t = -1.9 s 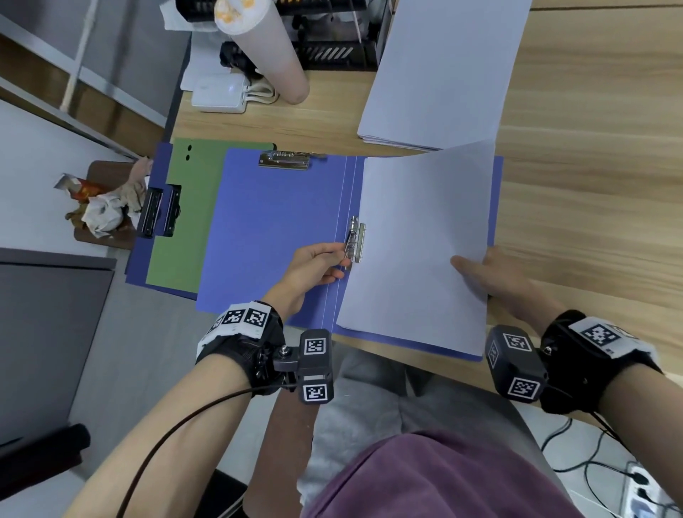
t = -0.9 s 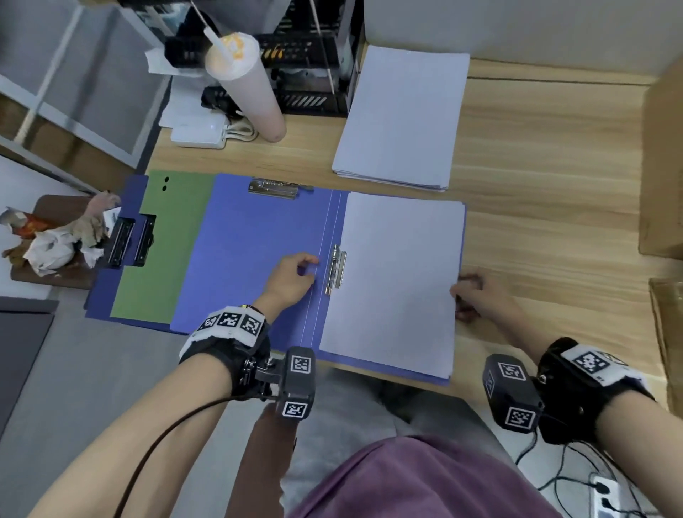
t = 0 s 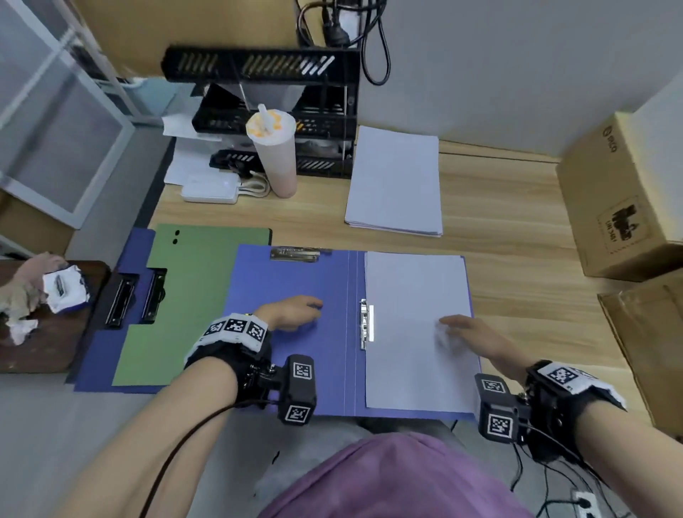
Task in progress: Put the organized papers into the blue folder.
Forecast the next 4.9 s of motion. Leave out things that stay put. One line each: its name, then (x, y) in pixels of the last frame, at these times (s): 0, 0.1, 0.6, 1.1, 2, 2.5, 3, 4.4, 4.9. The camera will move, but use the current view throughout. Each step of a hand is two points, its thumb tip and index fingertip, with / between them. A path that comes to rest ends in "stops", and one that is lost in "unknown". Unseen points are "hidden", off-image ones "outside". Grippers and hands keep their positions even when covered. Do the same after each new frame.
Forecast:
sheaf of white paper: (395, 179) (395, 179) (395, 179) (395, 179) (406, 178) (388, 275) (395, 211) (353, 305) (287, 344)
left hand: (316, 312)/(320, 304) (316, 310)/(322, 306) (327, 218)/(334, 219) (346, 211)/(342, 201) (347, 191)/(344, 197) (366, 251)/(355, 243) (350, 232)/(355, 226) (310, 280)/(311, 271) (228, 338)/(236, 334)
right hand: (448, 330)/(438, 324) (450, 324)/(440, 317) (447, 256)/(438, 257) (442, 229)/(439, 236) (440, 214)/(433, 200) (440, 312)/(425, 296) (463, 279)/(451, 259) (395, 277)/(384, 278) (330, 321)/(325, 320)

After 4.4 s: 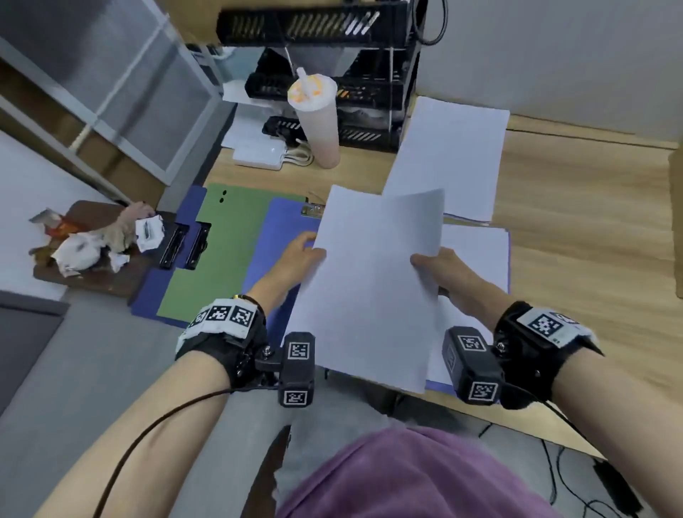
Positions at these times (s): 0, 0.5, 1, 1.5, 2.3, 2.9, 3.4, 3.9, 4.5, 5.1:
blue folder with metal clips: (280, 251) (280, 251) (280, 251) (280, 251) (356, 241) (359, 261) (367, 279) (375, 290) stops
sheaf of white paper: (368, 283) (304, 311) (307, 279) (315, 272) (322, 281) (327, 295) (323, 293) (317, 283) stops
left hand: (323, 251)/(328, 242) (249, 294)/(257, 292) (261, 251)/(269, 247) (272, 234)/(289, 226) (322, 195)/(345, 182) (304, 192)/(315, 197) (300, 199)/(310, 202) (278, 221)/(286, 209) (347, 206)/(358, 194) (367, 218)/(366, 217)
right hand: (413, 260)/(403, 259) (346, 295)/(341, 293) (351, 269)/(342, 267) (363, 269)/(357, 265) (370, 268)/(361, 264) (372, 270)/(360, 267) (370, 276)/(356, 267) (364, 266)/(360, 259) (423, 270)/(413, 263) (418, 230)/(408, 242)

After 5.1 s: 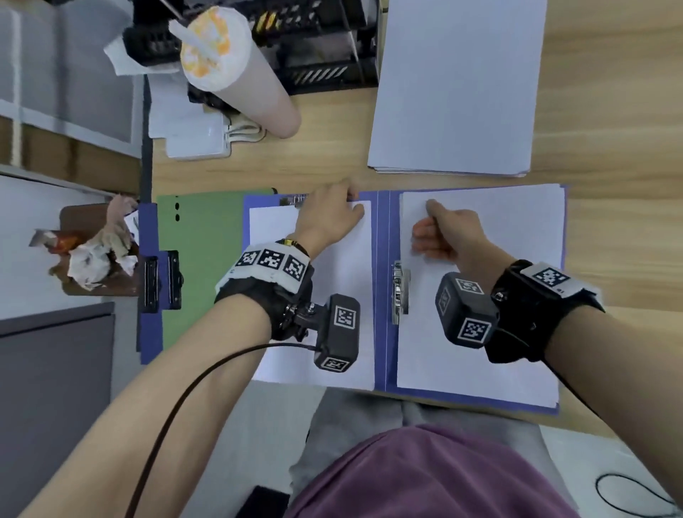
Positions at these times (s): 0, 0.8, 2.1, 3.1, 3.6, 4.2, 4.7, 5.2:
blue folder with metal clips: (386, 294) (390, 293) (379, 318) (467, 294) (459, 237) (546, 175) (590, 170) (652, 128)
sheaf of white paper: (320, 290) (320, 290) (301, 319) hidden hidden hidden hidden hidden
left hand: (357, 203)/(355, 198) (283, 199)/(277, 191) (242, 221)/(252, 205) (403, 303)/(404, 300) (391, 279)/(386, 243) (485, 201)/(473, 161) (565, 169)/(564, 136) (626, 158)/(639, 119)
right hand: (427, 204)/(416, 227) (422, 196)/(411, 224) (409, 207)/(396, 225) (558, 356)/(549, 354) (526, 329)/(502, 333) (608, 330)/(599, 310) (664, 290)/(663, 280) outside

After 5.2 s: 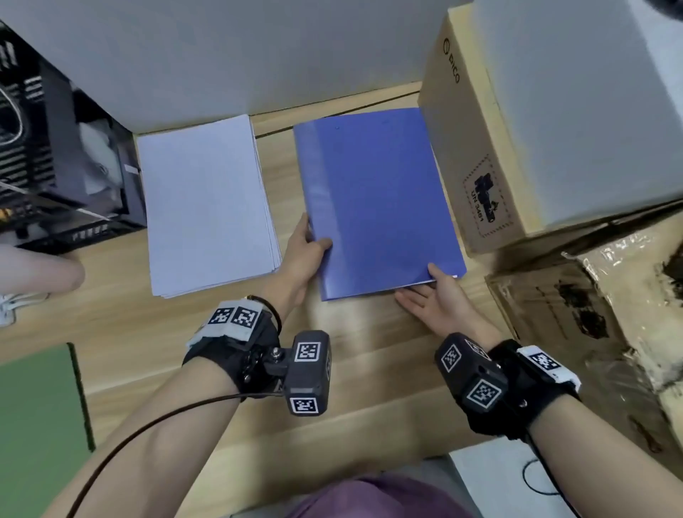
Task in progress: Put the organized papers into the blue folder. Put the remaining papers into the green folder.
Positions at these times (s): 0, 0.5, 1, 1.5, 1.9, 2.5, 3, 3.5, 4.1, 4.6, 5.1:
blue folder with metal clips: (378, 203) (376, 188) (378, 181) stops
green folder with black interior: (41, 427) (41, 427) (41, 427) (75, 428) (89, 431) (185, 409) (286, 378) (322, 379) (321, 380) (263, 386) (272, 386)
left hand: (327, 246)/(328, 218) (330, 255)/(338, 238) (229, 315)/(238, 294) outside outside (115, 499)/(125, 480) (229, 441)/(219, 413) (231, 443)/(244, 412) (264, 427)/(277, 414) (221, 426)/(225, 437) (210, 412)/(218, 409)
right hand: (425, 264)/(408, 267) (412, 264)/(397, 267) (301, 330)/(291, 337) (80, 433)/(71, 438) (109, 436)/(86, 450) (225, 431)/(203, 418) (347, 414)/(340, 415) (351, 399)/(351, 379) (362, 400)/(363, 374) (319, 405)/(317, 379) (328, 404)/(320, 394)

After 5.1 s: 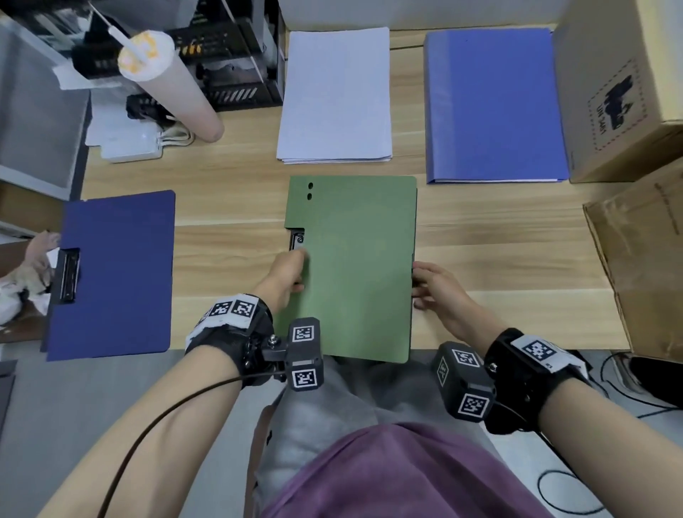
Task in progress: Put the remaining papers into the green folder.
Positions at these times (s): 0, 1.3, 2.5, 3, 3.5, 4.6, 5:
sheaf of white paper: (336, 95) (336, 95) (336, 95) (338, 86) (337, 93) (308, 233) (251, 79)
green folder with black interior: (350, 267) (251, 252) (304, 252) stops
left hand: (305, 258)/(309, 261) (202, 270)/(197, 228) (280, 154)/(284, 155) (284, 134)/(295, 142) (288, 139)/(287, 138) (249, 248)/(261, 223) (157, 151)/(151, 113)
right hand: (412, 273)/(404, 267) (313, 257)/(316, 241) (389, 148)/(388, 146) (389, 139)/(396, 132) (368, 135)/(364, 118) (340, 263)/(329, 246) (268, 134)/(245, 95)

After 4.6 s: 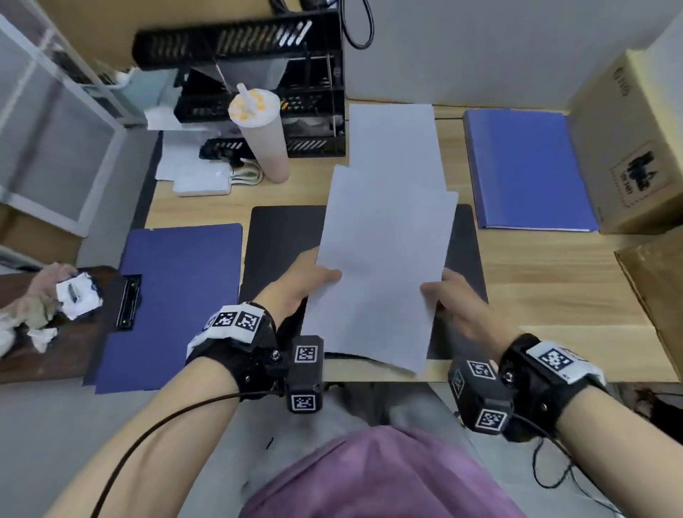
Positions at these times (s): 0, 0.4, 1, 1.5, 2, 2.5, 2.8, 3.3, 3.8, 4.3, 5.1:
sheaf of white paper: (379, 267) (362, 133) (346, 173) (451, 262) (446, 284) (451, 281) (438, 279) (431, 277) (432, 285) (428, 285) (419, 273)
green folder with black interior: (288, 256) (288, 256) (288, 256) (288, 256) (288, 256) (288, 256) (288, 256) (288, 256) (288, 256) (288, 256) (351, 283)
left hand: (340, 276)/(349, 254) (304, 183)/(300, 152) (289, 156)/(297, 151) (419, 235)/(419, 232) (381, 270)/(364, 257) (374, 271)/(356, 269) (375, 273)/(363, 276) (373, 282)/(373, 287) (374, 283)/(375, 287) (379, 287)/(369, 289) (260, 291)/(265, 280)
right hand: (425, 292)/(411, 277) (407, 174)/(396, 144) (392, 161)/(381, 161) (485, 255)/(475, 254) (477, 278)/(467, 280) (482, 277)/(471, 276) (471, 275)/(459, 275) (463, 274)/(451, 273) (462, 282)/(450, 278) (455, 283)/(444, 279) (361, 291)/(352, 290)

